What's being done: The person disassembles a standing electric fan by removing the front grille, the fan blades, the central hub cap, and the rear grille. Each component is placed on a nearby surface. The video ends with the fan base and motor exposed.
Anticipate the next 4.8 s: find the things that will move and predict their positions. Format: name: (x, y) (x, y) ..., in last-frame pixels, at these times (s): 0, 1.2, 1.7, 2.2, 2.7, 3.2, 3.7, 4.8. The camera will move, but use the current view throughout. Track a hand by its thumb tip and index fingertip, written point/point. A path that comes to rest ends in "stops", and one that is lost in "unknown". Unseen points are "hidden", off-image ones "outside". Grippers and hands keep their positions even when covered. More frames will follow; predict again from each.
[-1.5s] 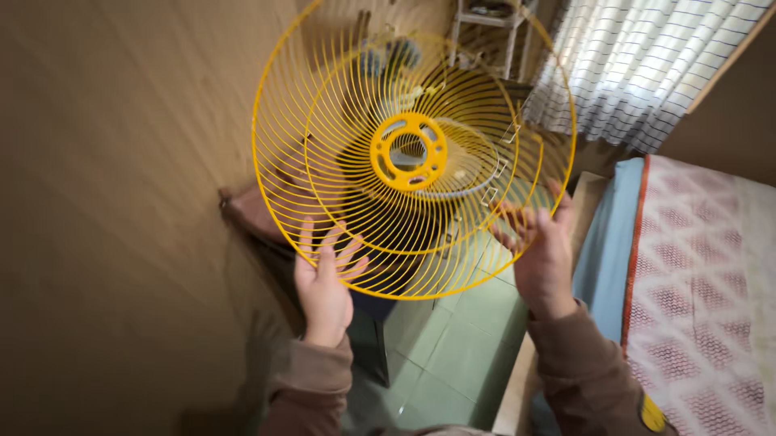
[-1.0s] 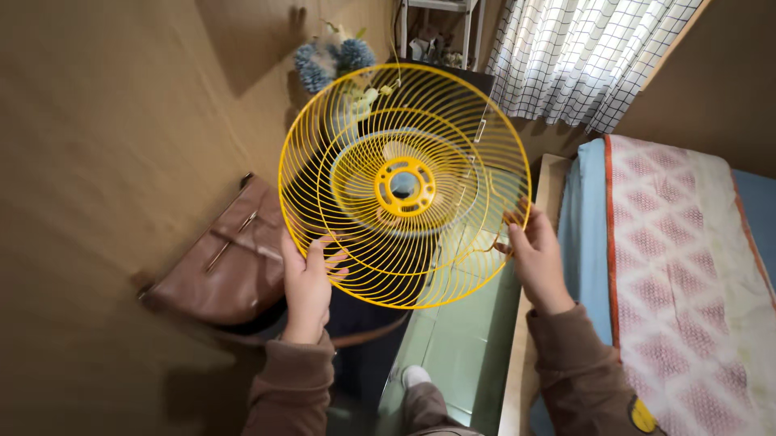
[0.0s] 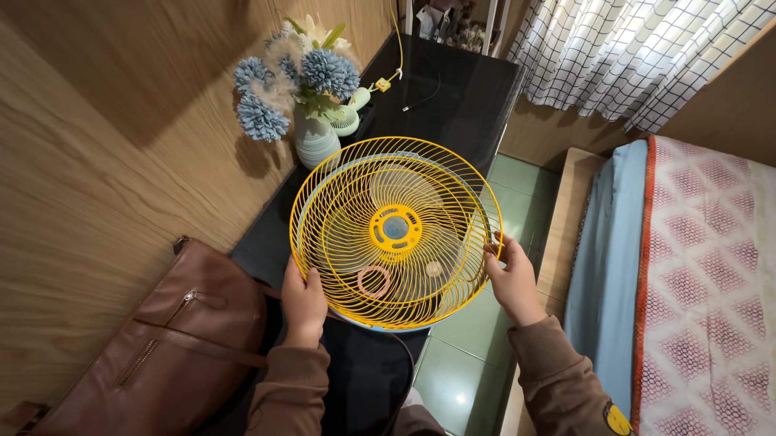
yellow wire rear fan grille: (395, 229) (393, 188) hidden hidden hidden hidden hidden hidden
left hand: (313, 266)/(307, 244) (495, 360)/(494, 315) outside unknown
right hand: (486, 253)/(493, 235) (580, 422)/(613, 394) outside unknown

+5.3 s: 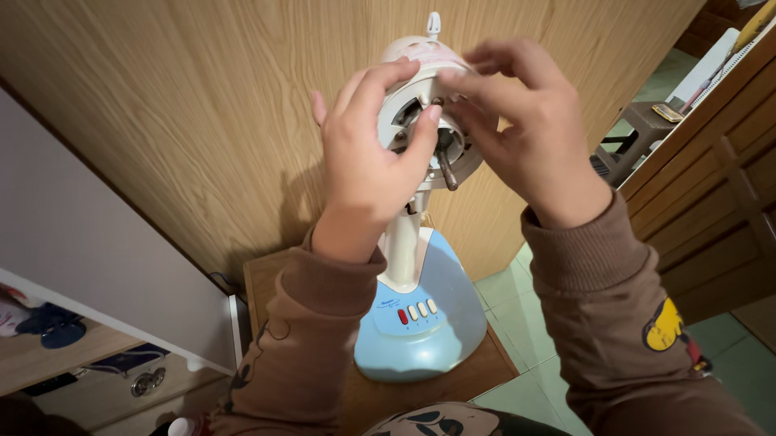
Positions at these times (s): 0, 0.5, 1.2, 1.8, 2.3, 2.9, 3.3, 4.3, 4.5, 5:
left hand: (428, 114)/(412, 72) (413, 107)/(413, 79) (400, 95)/(405, 66) (399, 188)/(327, 124) (422, 128)/(379, 84) (466, 145)/(393, 84) (439, 147)/(406, 95) (442, 160)/(387, 85) (417, 115)/(397, 61) (393, 117)/(385, 55)
right hand: (456, 113)/(452, 86) (471, 103)/(472, 98) (480, 88)/(500, 52) (454, 185)/(489, 147) (416, 140)/(440, 166) (461, 138)/(461, 117) (438, 155)/(430, 105) (448, 92)/(455, 34) (452, 92)/(448, 38) (456, 130)/(463, 46)

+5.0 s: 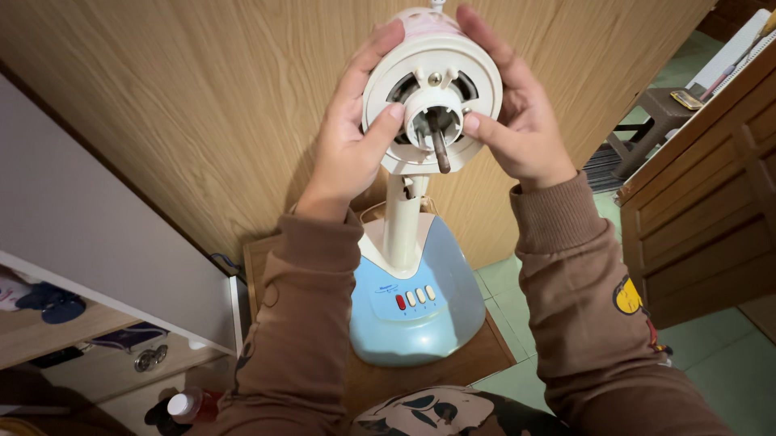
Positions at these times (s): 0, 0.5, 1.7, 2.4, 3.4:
left hand: (401, 107)/(394, 43) (397, 116)/(390, 46) (393, 155)/(357, 64) (388, 195)/(352, 128) (605, 306)/(619, 287)
right hand: (465, 119)/(473, 33) (493, 100)/(483, 38) (456, 145)/(422, 105) (430, 196)/(409, 139) (617, 323)/(636, 302)

